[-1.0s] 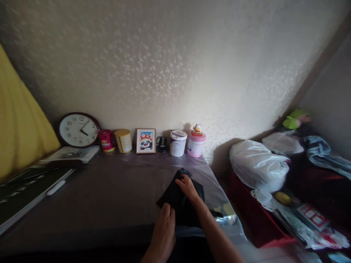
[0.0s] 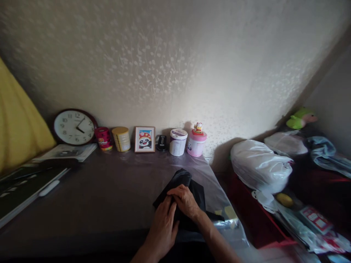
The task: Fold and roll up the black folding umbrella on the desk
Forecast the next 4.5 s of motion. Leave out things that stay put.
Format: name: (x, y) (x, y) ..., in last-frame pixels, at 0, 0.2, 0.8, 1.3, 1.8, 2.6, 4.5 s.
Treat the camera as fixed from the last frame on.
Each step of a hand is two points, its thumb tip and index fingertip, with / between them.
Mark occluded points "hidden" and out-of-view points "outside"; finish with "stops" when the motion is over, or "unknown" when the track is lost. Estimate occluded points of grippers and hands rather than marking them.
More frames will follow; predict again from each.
left hand: (174, 220)/(177, 202) (173, 221)/(179, 200) (173, 220)/(176, 199) (170, 229)/(174, 199) (165, 231)/(171, 201) (167, 230)/(174, 205) (173, 224)/(174, 199)

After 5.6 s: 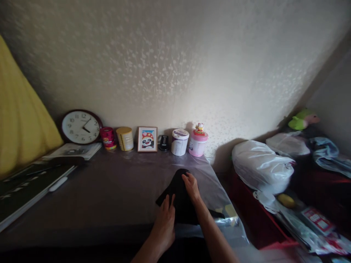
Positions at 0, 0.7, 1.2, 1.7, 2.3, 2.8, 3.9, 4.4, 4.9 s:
left hand: (167, 227)/(175, 198) (170, 217)/(173, 201) (172, 217)/(176, 198) (168, 219)/(176, 197) (164, 221)/(174, 197) (160, 218)/(171, 196) (162, 213)/(167, 189) (164, 211)/(167, 199) (169, 217)/(162, 193)
right hand: (183, 175)/(184, 172) (174, 182)/(171, 179) (173, 191)/(168, 191) (180, 170)/(177, 169) (177, 178)/(172, 177) (187, 170)/(183, 168) (205, 182)/(199, 181) unknown

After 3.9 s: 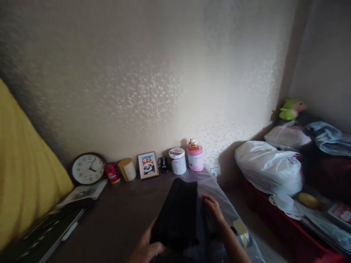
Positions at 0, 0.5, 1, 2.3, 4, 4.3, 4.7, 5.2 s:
left hand: (159, 244)/(164, 216) (162, 242)/(166, 226) (173, 247)/(164, 220) (175, 256)/(171, 220) (170, 254)/(170, 223) stops

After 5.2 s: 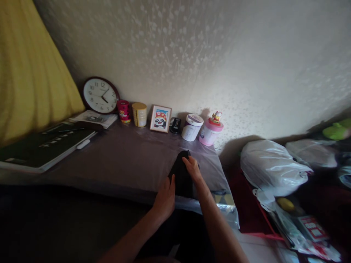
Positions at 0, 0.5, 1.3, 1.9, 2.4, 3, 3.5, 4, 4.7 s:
left hand: (169, 194)/(175, 176) (171, 195)/(170, 181) (172, 192)/(179, 178) (171, 192)/(178, 179) (170, 192)/(178, 179) (171, 192)/(179, 176) (170, 192)/(175, 176) (169, 193)/(174, 179) (167, 196)/(175, 179)
right hand: (183, 158)/(183, 162) (175, 160)/(172, 162) (176, 167)/(171, 167) (183, 151)/(180, 151) (178, 159)/(173, 160) (201, 168)/(198, 170) (193, 162)/(190, 164) (181, 156)/(183, 154) (177, 162)/(175, 158)

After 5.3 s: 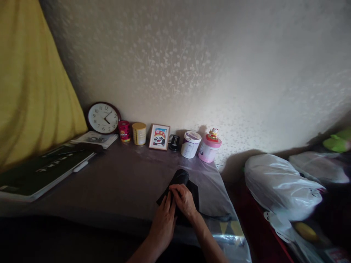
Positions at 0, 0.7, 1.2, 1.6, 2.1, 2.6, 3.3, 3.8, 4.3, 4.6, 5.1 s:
left hand: (170, 216)/(177, 197) (170, 214)/(174, 197) (167, 221)/(172, 196) (164, 224)/(171, 196) (166, 218)/(171, 195) (167, 216)/(170, 195) (167, 217)/(170, 195) (165, 223)/(169, 195) (165, 225)/(170, 197) (165, 224)/(171, 201) (165, 220)/(164, 204)
right hand: (174, 189)/(169, 187) (182, 170)/(178, 169) (180, 182)/(176, 177) (180, 180)/(176, 176) (205, 187)/(202, 190) (200, 190)/(198, 192) (194, 187)/(192, 192) (189, 180)/(187, 185) (179, 177)/(179, 174) (176, 178)/(177, 174) (169, 193)/(167, 182)

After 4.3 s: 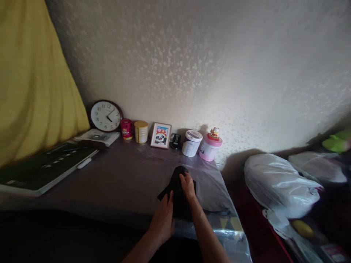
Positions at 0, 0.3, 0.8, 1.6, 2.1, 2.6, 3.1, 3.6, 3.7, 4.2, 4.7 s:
left hand: (168, 220)/(172, 193) (167, 219)/(173, 198) (168, 215)/(166, 200) (170, 213)/(173, 193) (169, 212)/(172, 192) (167, 214)/(171, 192) (168, 212)/(171, 192) (168, 212)/(171, 192) (168, 212)/(171, 192) stops
right hand: (181, 174)/(181, 171) (178, 176)/(179, 171) (172, 190)/(169, 179) (179, 184)/(175, 180) (184, 170)/(182, 166) (194, 175)/(191, 172) (196, 184)/(194, 186) (187, 184)/(188, 179) (186, 184)/(187, 178) (178, 180)/(180, 174) (174, 180)/(174, 173)

